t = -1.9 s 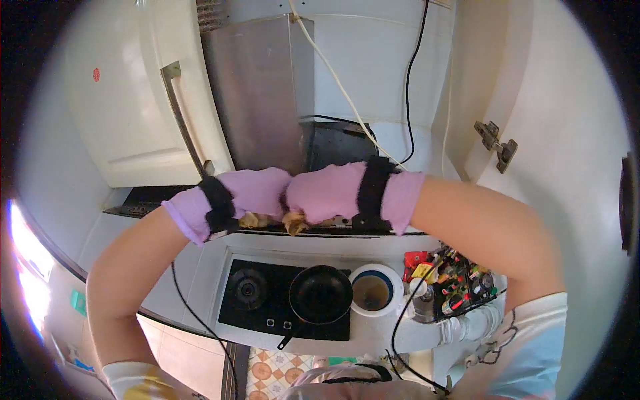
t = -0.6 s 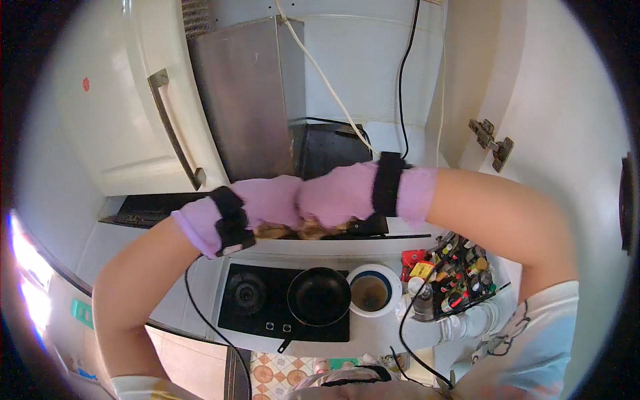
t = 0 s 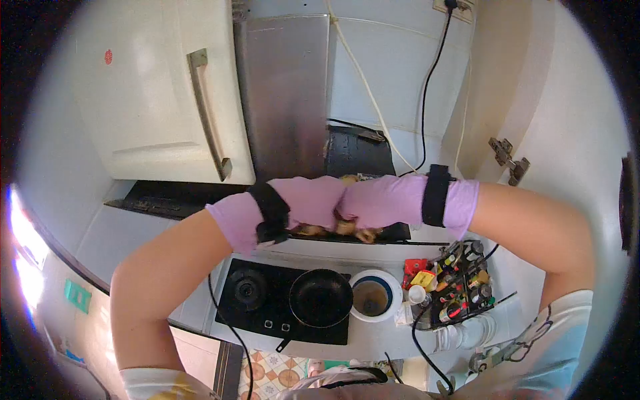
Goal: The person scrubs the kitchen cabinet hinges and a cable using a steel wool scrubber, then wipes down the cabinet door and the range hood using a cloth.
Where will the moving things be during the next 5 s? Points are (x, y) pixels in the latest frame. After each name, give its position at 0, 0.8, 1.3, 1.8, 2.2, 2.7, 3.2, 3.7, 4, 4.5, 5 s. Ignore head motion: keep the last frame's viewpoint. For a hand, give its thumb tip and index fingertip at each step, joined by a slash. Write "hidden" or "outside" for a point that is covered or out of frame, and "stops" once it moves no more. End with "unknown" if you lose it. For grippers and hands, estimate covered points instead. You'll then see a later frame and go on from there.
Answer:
stained yellowish cloth: (343, 227) (307, 200) (256, 196) (219, 197) (248, 206) (240, 206) (180, 199) (157, 194) (139, 191) (117, 190) (143, 221)
left hand: (329, 227)/(333, 209) (305, 248)/(303, 233) (240, 227)/(238, 223) (199, 209)/(193, 216) (231, 205)/(236, 196) (228, 211)/(227, 211) (166, 205)/(167, 203) (146, 198)/(144, 195) (127, 194)/(127, 192) (100, 177)/(104, 176) (110, 189)/(135, 156)
right hand: (360, 224)/(355, 213) (344, 235)/(332, 225) (286, 233)/(275, 221) (235, 226)/(240, 220) (282, 207)/(248, 209) (277, 208)/(259, 203) (207, 226)/(202, 208) (179, 238)/(173, 202) (177, 241)/(174, 203) (170, 242)/(164, 198) (162, 236)/(187, 165)

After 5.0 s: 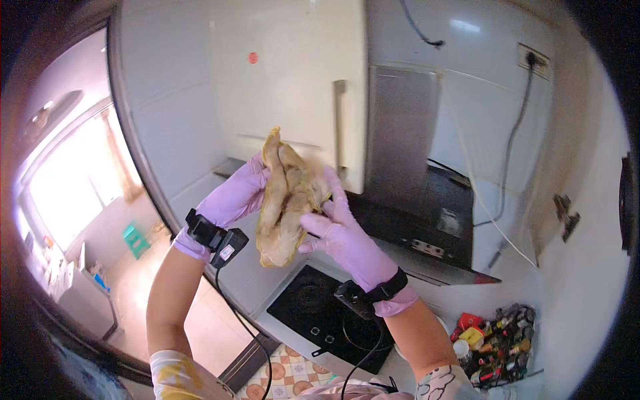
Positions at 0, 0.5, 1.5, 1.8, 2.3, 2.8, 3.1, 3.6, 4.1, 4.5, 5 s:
stained yellowish cloth: (287, 200) (471, 196) (442, 197) (440, 185) (429, 201) (441, 169) (431, 186) (463, 258) (460, 225) (477, 251) (468, 232)
left hand: (273, 169)/(290, 153) (444, 190)/(443, 179) (401, 220)/(399, 210) (409, 218)/(407, 207) (410, 220)/(410, 211) (409, 220)/(409, 213) (409, 220)/(407, 213) (413, 220)/(413, 210) (415, 221)/(416, 214) (416, 222)/(418, 214) (441, 243)/(446, 199)
right hand: (305, 214)/(328, 173) (500, 182)/(493, 168) (441, 206)/(436, 189) (430, 171)/(428, 161) (446, 209)/(432, 206) (440, 166)/(442, 168) (432, 188)/(428, 178) (473, 249)/(466, 247) (468, 232)/(460, 219) (486, 251)/(471, 241) (500, 222)/(482, 205)

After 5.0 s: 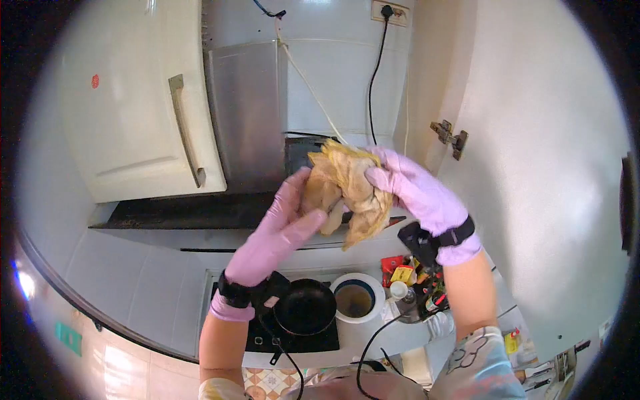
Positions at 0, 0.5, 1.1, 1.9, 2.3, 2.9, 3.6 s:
stained yellowish cloth: (347, 190) (389, 284) (375, 311) (375, 339) (367, 342) stops
left hand: (319, 211)/(308, 166) (371, 282)/(376, 267) (358, 298)/(360, 294) (338, 322)/(341, 321) (316, 326)/(317, 323) (321, 309)/(326, 312) (307, 255)/(311, 239)
right hand: (373, 169)/(349, 159) (422, 265)/(411, 259) (392, 299)/(392, 293) (381, 331)/(381, 329) (370, 325)/(372, 320) (377, 309)/(371, 309) (401, 251)/(395, 249)

